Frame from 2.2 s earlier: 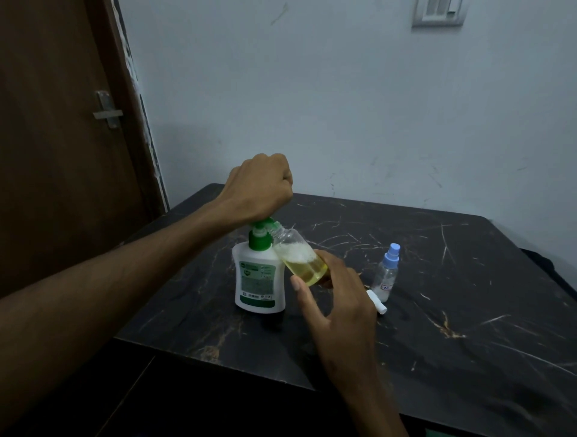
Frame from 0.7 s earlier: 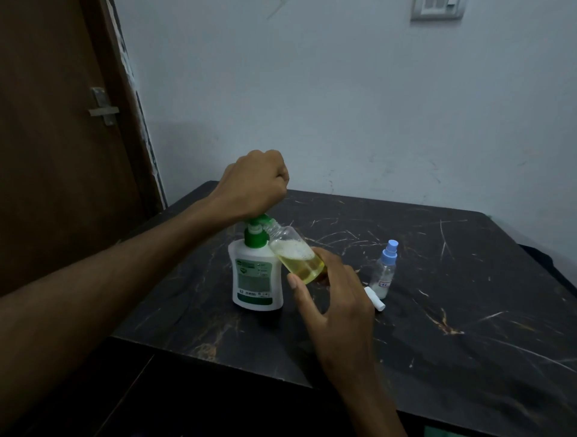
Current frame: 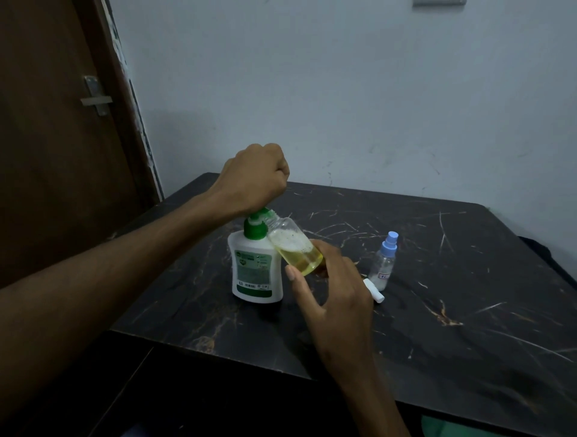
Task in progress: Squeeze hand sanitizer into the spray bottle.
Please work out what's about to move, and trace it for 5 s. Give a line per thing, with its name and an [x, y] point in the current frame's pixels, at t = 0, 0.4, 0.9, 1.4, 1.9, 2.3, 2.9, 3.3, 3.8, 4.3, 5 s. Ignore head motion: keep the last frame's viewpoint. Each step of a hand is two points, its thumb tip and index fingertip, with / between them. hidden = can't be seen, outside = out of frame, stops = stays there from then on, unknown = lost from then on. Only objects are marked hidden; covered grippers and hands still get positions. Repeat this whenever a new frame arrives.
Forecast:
left hand: [270, 181]/[268, 189] [272, 174]/[269, 184] [271, 177]/[269, 187] [273, 178]/[271, 189] [275, 170]/[273, 179] [272, 173]/[273, 184] stops

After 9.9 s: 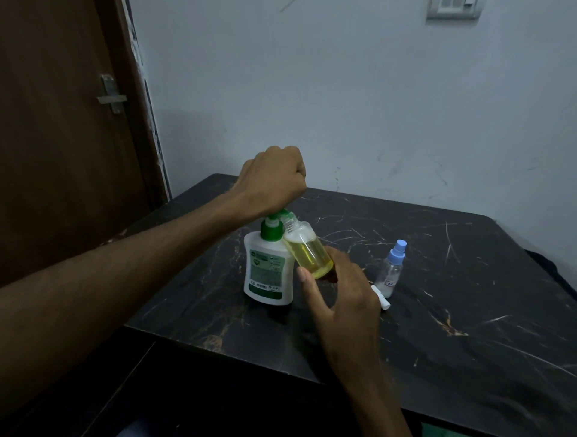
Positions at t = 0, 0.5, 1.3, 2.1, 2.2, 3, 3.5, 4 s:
left hand: [288, 179]/[288, 190] [292, 178]/[299, 189] [287, 178]/[288, 188] [294, 175]/[298, 180] [294, 179]/[299, 187] [293, 182]/[297, 190] [290, 178]/[293, 188] [295, 176]/[299, 181]

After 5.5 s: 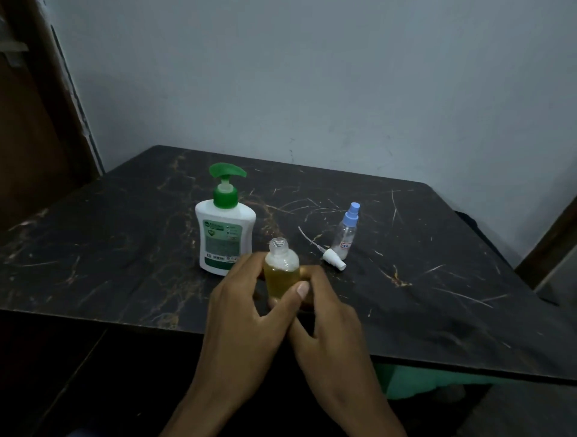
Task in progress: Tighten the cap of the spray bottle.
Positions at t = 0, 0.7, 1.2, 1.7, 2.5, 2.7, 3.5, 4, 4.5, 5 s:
clear spray bottle with yellow liquid: [281, 272] [282, 283] [287, 279] stops
white spray cap with tube: [333, 259] [331, 256] [339, 265] [326, 257] [299, 239] [289, 245] [293, 243] [288, 252] [289, 246] [295, 249]
right hand: [278, 299]/[284, 276] [335, 263]/[346, 263] [344, 280]/[358, 278] unknown

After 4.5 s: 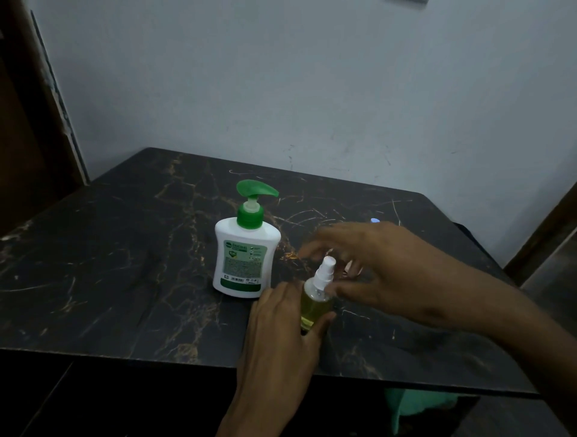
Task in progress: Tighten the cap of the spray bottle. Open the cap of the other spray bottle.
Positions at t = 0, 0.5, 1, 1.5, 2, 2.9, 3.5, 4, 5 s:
clear spray bottle with yellow liquid: [315, 304] [316, 304] [329, 274] [337, 251] stops
white spray cap with tube: [325, 272] [325, 273] [333, 246] [340, 224] stops
small clear spray bottle with label: [359, 257] [359, 257] [359, 257] [360, 262] [363, 339] [334, 346] [328, 342] stops
blue spray cap with tube: [375, 221] [375, 221] [375, 221] [380, 235] [407, 302] [389, 316] [383, 310] [378, 296] [327, 280]
left hand: [336, 312]/[318, 287] [335, 311]/[320, 283] [341, 286]/[325, 267] [343, 265]/[325, 244] [378, 356]/[373, 310] [349, 347]/[350, 326] [343, 350]/[341, 318] [341, 351]/[339, 316] [337, 356]/[334, 316]
right hand: [320, 279]/[300, 253] [323, 274]/[316, 261] [387, 278]/[393, 264] [354, 267]/[361, 255] [365, 349]/[359, 322] [365, 334]/[359, 328] [371, 323]/[352, 326] [349, 308]/[351, 302] [324, 278]/[325, 278]

